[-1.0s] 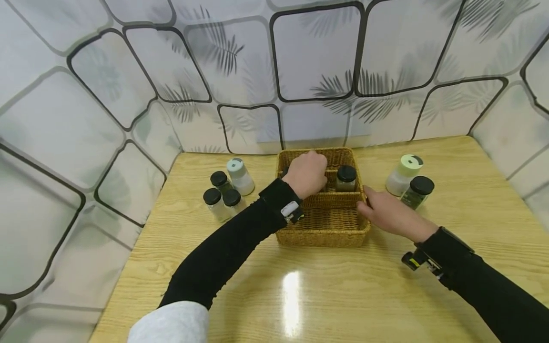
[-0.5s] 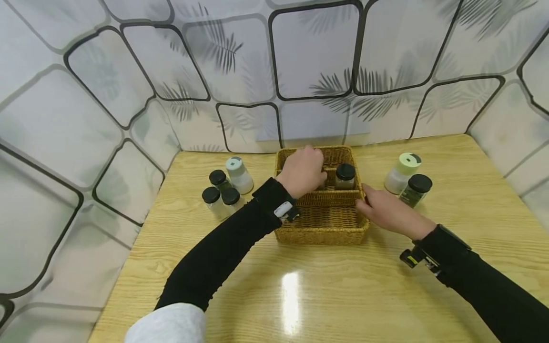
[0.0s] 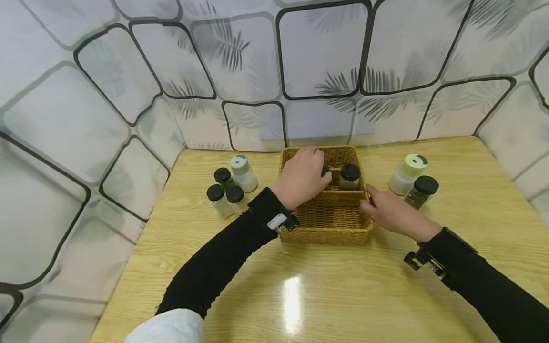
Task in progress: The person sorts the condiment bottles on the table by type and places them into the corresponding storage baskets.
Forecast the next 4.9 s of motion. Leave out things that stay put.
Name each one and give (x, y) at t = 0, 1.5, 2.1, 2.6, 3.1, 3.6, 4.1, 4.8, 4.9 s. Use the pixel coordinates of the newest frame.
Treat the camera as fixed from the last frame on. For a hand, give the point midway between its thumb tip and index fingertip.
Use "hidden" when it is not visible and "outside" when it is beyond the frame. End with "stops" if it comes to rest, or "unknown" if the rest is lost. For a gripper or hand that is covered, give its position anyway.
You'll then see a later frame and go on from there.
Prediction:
white shaker bottle with light blue lid: (244, 173) (244, 173) (244, 173) (244, 173) (244, 173) (244, 173) (256, 181) stops
left hand: (324, 166) (290, 176) (284, 187) (274, 174) (255, 156) (249, 160) (250, 168) (245, 163) (245, 163)

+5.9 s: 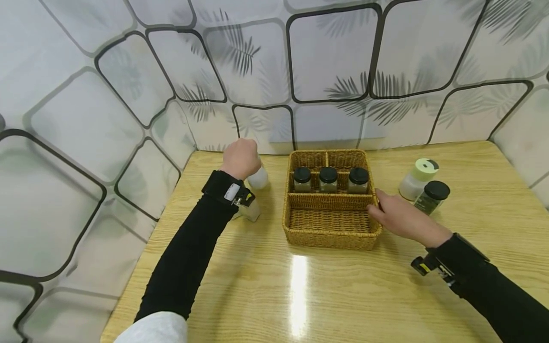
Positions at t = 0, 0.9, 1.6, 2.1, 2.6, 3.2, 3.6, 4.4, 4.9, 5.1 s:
white shaker bottle with light blue lid: (257, 176) (266, 168) (286, 181) (302, 197) (309, 207) stops
left hand: (251, 158) (261, 156) (283, 171) (304, 187) (306, 199) (307, 205) (308, 206) (313, 200) stops

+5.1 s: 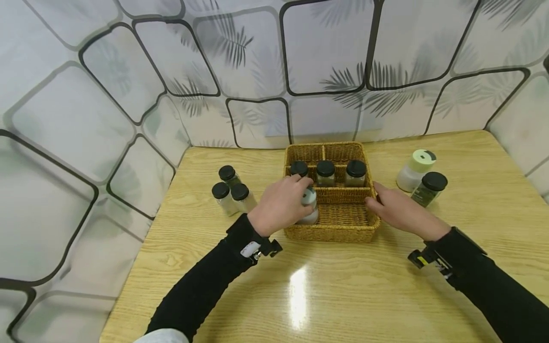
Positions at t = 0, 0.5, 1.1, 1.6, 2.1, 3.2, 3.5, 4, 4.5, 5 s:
left hand: (313, 196) (301, 179) (280, 181) (285, 181) stops
right hand: (368, 191) (368, 191) (368, 191) (368, 192) (368, 192) (368, 192) (377, 183) (389, 161) (402, 150) (407, 159)

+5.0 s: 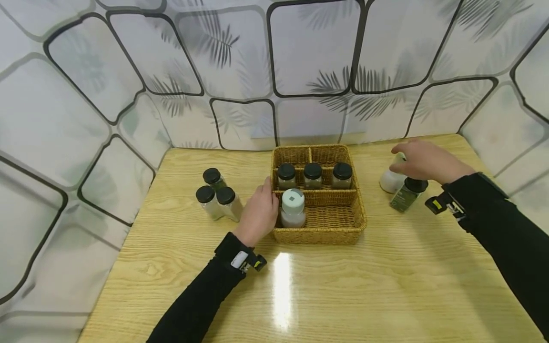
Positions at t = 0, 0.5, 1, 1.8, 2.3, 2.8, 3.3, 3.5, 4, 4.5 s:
white shaker bottle with yellow-green lid: (394, 176) (390, 175) (389, 175) (391, 161) (389, 167) (381, 176) (361, 186) (355, 191) (341, 200) (336, 208)
right hand: (390, 161) (391, 163) (393, 162) (391, 149) (387, 154) (375, 163) (357, 174) (350, 179) (338, 190) (332, 200)

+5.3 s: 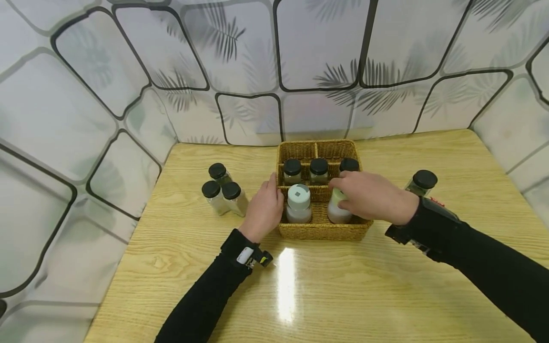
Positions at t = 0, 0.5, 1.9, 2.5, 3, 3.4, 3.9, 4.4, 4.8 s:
right hand: (334, 198) (333, 196) (368, 171) (394, 169) (409, 173) (413, 179) (412, 181) (412, 181) (408, 177)

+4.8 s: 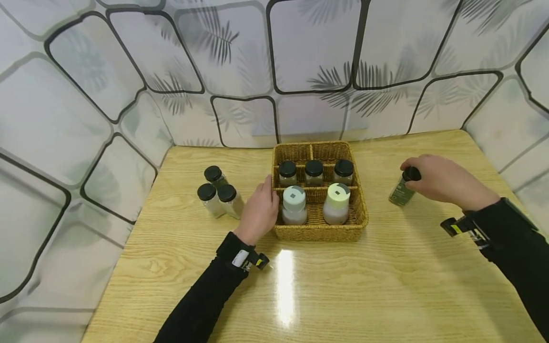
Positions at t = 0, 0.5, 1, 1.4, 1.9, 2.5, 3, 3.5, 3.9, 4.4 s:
black-lidded jar of green herbs: (405, 187) (395, 172) (383, 160) (372, 150) (358, 136) (338, 137) (334, 142) (331, 147) stops
right hand: (402, 178) (393, 165) (383, 150) (374, 139) (363, 124) (345, 126) (340, 134) (335, 142) (333, 148) (333, 150)

